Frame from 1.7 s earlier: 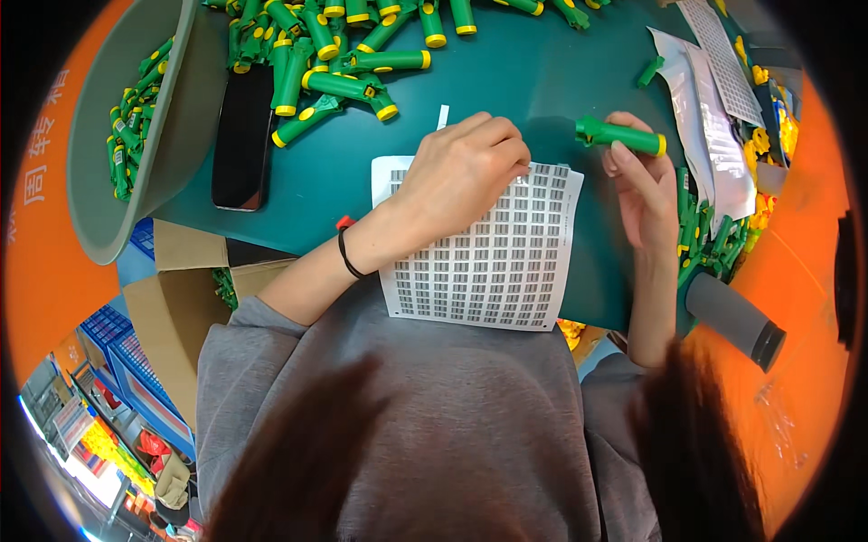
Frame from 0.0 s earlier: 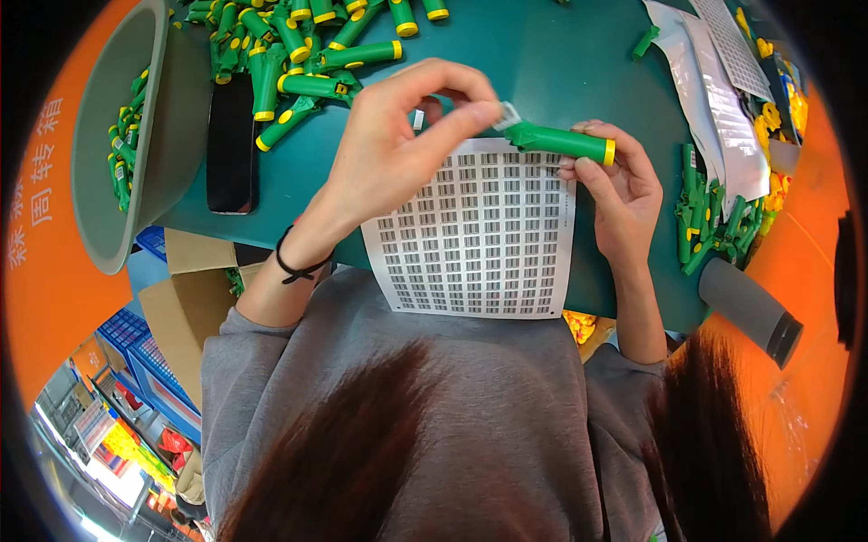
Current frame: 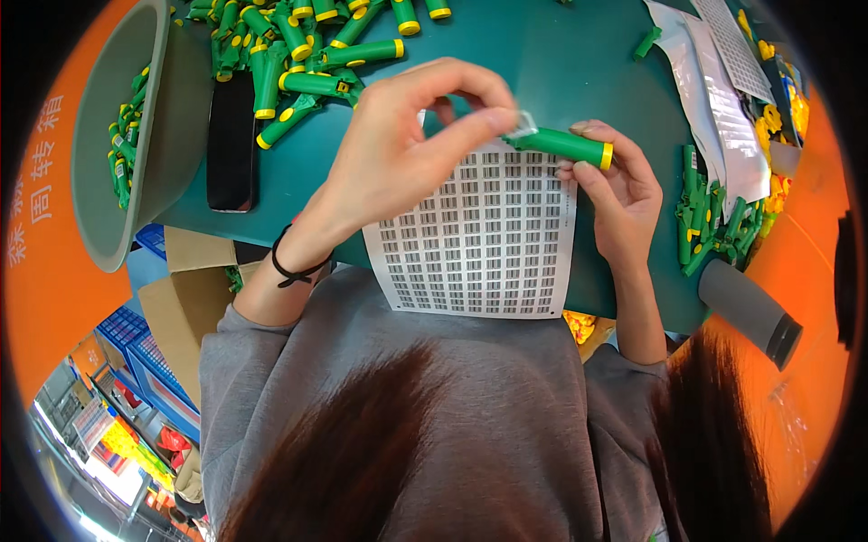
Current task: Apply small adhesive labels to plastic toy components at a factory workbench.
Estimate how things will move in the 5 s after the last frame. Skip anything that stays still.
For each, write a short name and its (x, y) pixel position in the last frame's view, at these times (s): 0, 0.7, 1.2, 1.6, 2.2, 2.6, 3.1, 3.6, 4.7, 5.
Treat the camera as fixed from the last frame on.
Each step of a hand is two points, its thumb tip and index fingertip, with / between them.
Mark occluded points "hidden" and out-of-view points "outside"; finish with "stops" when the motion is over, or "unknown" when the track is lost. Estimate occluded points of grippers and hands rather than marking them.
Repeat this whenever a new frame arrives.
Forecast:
green toy tube with yellow cap: (559, 144) (560, 158) (542, 167) (93, 126) hidden hidden hidden hidden hidden hidden
green toy tube with yellow cap: hidden hidden hidden outside (586, 38) (575, 113) (556, 139) (548, 152) (531, 163) (536, 166)
small barcode sticker: (522, 125) (581, 165) hidden hidden hidden hidden hidden hidden hidden hidden
small barcode sticker: hidden hidden hidden hidden hidden (526, 132) (569, 120) (577, 159) (557, 165) (554, 163)
left hand: (500, 118)/(494, 107) (563, 156)/(556, 141) (567, 176)/(553, 168) (83, 132)/(94, 104) (530, 145)/(531, 126) (514, 137)/(511, 127) (550, 132)/(546, 110) (561, 157)/(557, 139) (550, 164)/(540, 147) (542, 122)/(540, 133)
right hand: (578, 168)/(584, 126) (569, 187)/(584, 142) (556, 190)/(558, 150) (564, 27)/outside (613, 53)/(600, 29) (594, 138)/(595, 100) (569, 178)/(586, 136) (563, 181)/(584, 140) (551, 188)/(564, 144) (553, 192)/(575, 142)

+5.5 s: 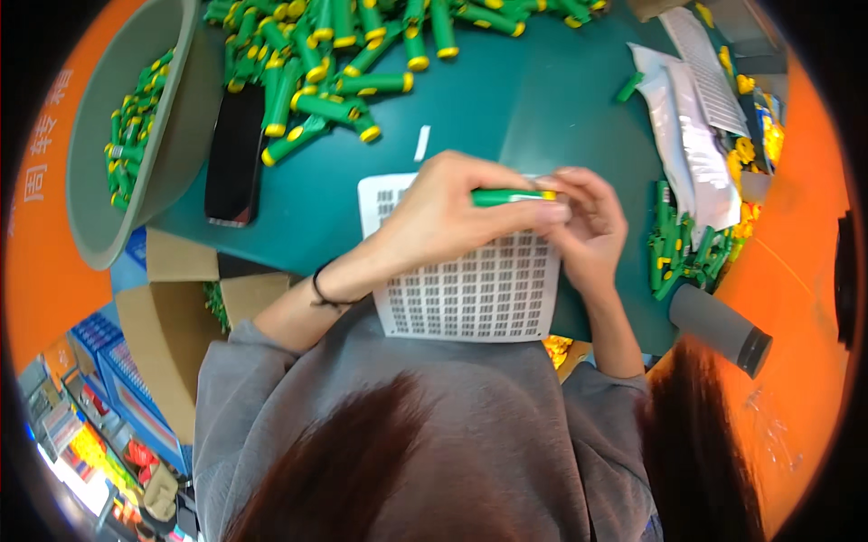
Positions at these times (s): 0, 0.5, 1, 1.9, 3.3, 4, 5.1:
white barcode label sheet: (464, 263) (464, 263) (466, 256) (478, 253) (484, 260) (484, 260) (472, 251)
green toy tube with yellow cap: hidden outside (593, 32) (607, 172) (569, 192) (564, 203) (72, 200)
small barcode sticker: hidden (547, 182) (545, 180) (542, 177) (582, 199) (570, 205) hidden
left hand: (548, 213)/(546, 206) (244, 90)/(230, 58) (509, 203)/(516, 170) (529, 176)/(529, 167) (571, 194)/(569, 183) (570, 204)/(552, 215) (241, 191)/(214, 162)
right hand: (534, 229)/(557, 171) (588, 45)/(584, 22) (586, 67)/(586, 53) (597, 184)/(606, 152) (564, 222)/(588, 182) (555, 226)/(577, 184) (572, 211)/(578, 188)

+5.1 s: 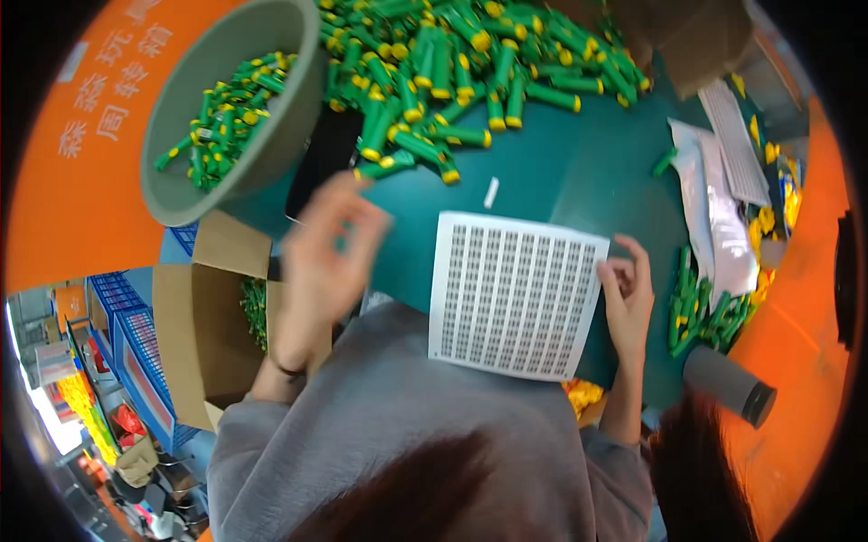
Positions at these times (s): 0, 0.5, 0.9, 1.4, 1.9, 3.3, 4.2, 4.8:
white barcode label sheet: (515, 295) (513, 297) (509, 305) (516, 269) (515, 273) (516, 272) (512, 270) (507, 272)
left hand: (335, 201)/(316, 170) (463, 249)/(473, 213) (452, 248)/(463, 236) (495, 223)/(494, 177) (512, 233)/(514, 191) (508, 221)/(514, 186) (500, 221)/(500, 192) (486, 221)/(479, 184)
right hand: (605, 271)/(612, 251) (600, 273)/(611, 236) (597, 291)/(607, 265) (594, 245)/(593, 250) (579, 236)/(587, 208) (536, 226)/(537, 199) (522, 215)/(519, 191) (513, 208)/(501, 182)

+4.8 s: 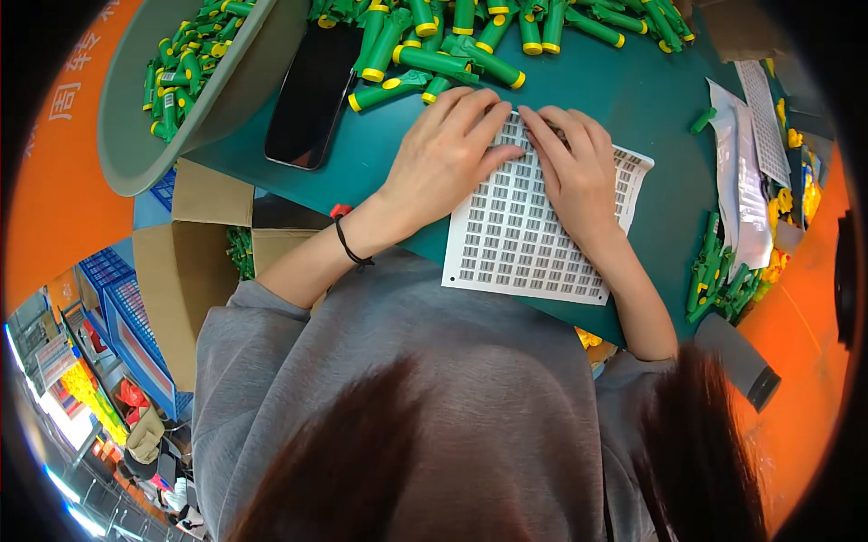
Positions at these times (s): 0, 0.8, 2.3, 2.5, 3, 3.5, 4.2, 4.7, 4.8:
small barcode sticker: hidden hidden hidden hidden hidden hidden (603, 147) (548, 95) (545, 80)
left hand: (509, 153)/(502, 110) (497, 145)/(494, 107) (569, 157)/(588, 136) (569, 157)/(587, 137) (570, 154)/(586, 135) (568, 155)/(581, 134) (586, 154)/(583, 133) (528, 98)/(526, 84) (529, 87)/(523, 75)
right hand: (539, 139)/(529, 109) (520, 132)/(517, 104) (613, 171)/(622, 147) (619, 176)/(628, 157) (628, 174)/(637, 152) (632, 174)/(639, 163) (612, 162)/(617, 151) (574, 87)/(574, 65) (600, 31)/(606, 9)

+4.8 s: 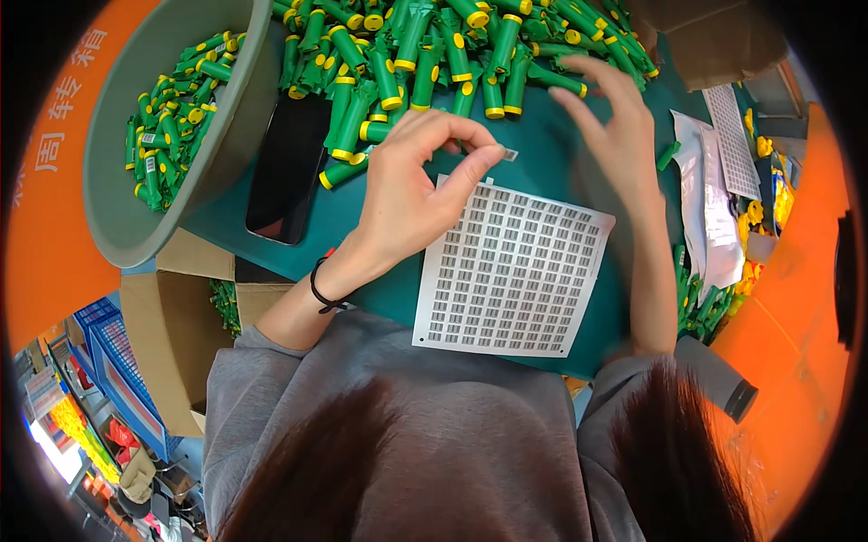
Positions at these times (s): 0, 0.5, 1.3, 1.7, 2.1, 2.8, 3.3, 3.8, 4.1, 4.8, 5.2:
green toy tube with yellow cap: (556, 80) (607, 207) (567, 234) (556, 244) (566, 245) (568, 247) (556, 245) (131, 113) hidden hidden hidden
green toy tube with yellow cap: (515, 81) (515, 81) (515, 81) (515, 81) (515, 81) (515, 81) (515, 81) (515, 81) (572, 127) (629, 222) (603, 243)
small barcode sticker: (509, 154) (561, 202) (574, 147) (583, 250) (590, 264) (589, 261) (579, 259) hidden hidden hidden hidden
left hand: (494, 163)/(488, 151) (540, 210)/(541, 196) (561, 244)/(556, 152) (555, 246)/(555, 232) (575, 263)/(570, 251) (577, 260)/(572, 250) (575, 239)/(558, 220) (122, 114)/(115, 101) (557, 231)/(562, 216) (570, 222)/(581, 215) (602, 248)/(603, 237)
right hand: (565, 91)/(572, 65) (613, 216)/(590, 179) (577, 258)/(581, 214) (568, 267)/(584, 234) (574, 274)/(593, 238) (576, 275)/(595, 245) (565, 273)/(582, 243) (560, 141)/(526, 113) (568, 139)/(562, 109) (630, 239)/(640, 212) (603, 261)/(624, 230)

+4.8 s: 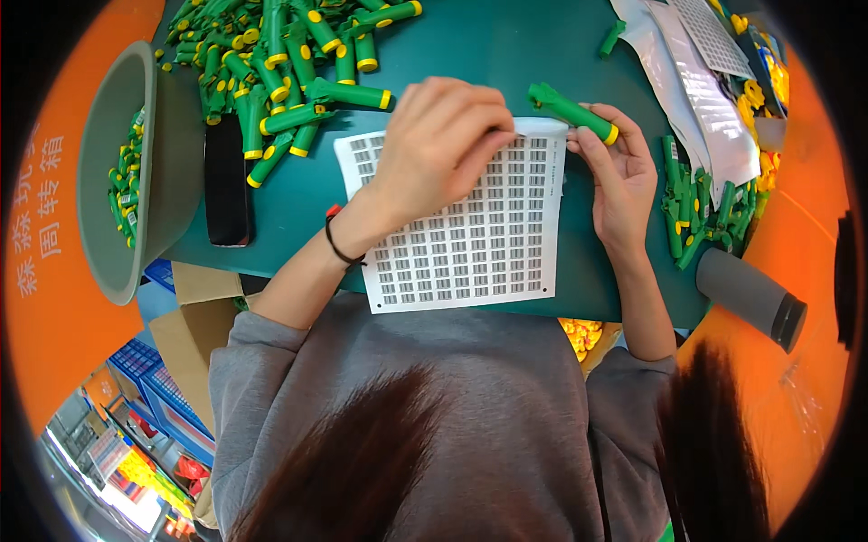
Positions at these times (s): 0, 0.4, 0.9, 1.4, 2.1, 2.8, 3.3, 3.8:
green toy tube with yellow cap: (574, 114) (538, 143) (529, 154) (527, 154) (510, 164) hidden hidden hidden
green toy tube with yellow cap: (350, 95) (350, 95) (350, 95) (350, 95) (350, 95) (398, 46) (517, 90) (499, 118)
left hand: (500, 136)/(503, 122) (524, 146)/(519, 132) (531, 157)/(524, 144) (527, 155)/(522, 142) (529, 157)/(518, 160) (276, 116)/(276, 97) (486, 135)/(486, 125) (491, 131)/(485, 115)
right hand: (586, 135)/(590, 102) (554, 167)/(566, 123) (542, 178)/(554, 133) (540, 178)/(548, 133) (531, 190)/(532, 149) (424, 66)/(425, 42) (538, 111)/(535, 83) (527, 137)/(532, 94)

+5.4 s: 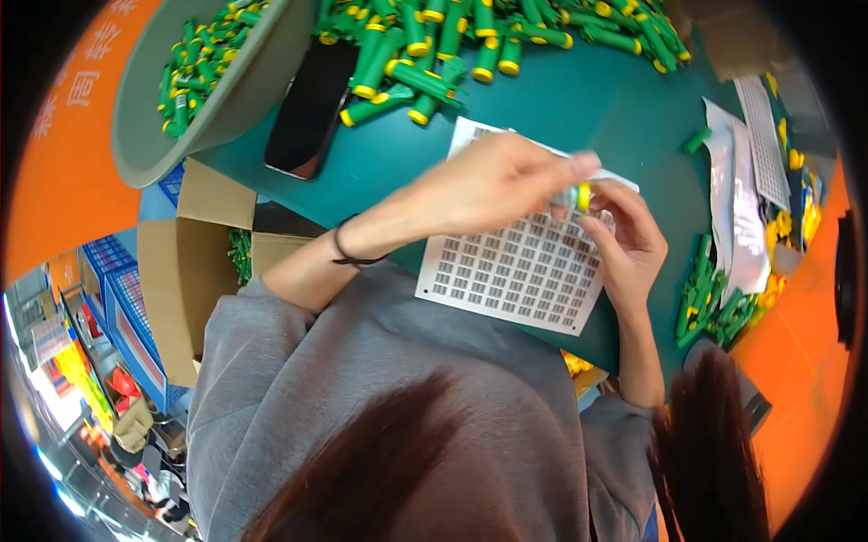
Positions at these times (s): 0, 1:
green toy tube with yellow cap: (423, 81) (630, 184)
left hand: (571, 176)/(552, 185) (566, 172)/(575, 162)
right hand: (583, 217)/(596, 183) (638, 199)/(641, 171)

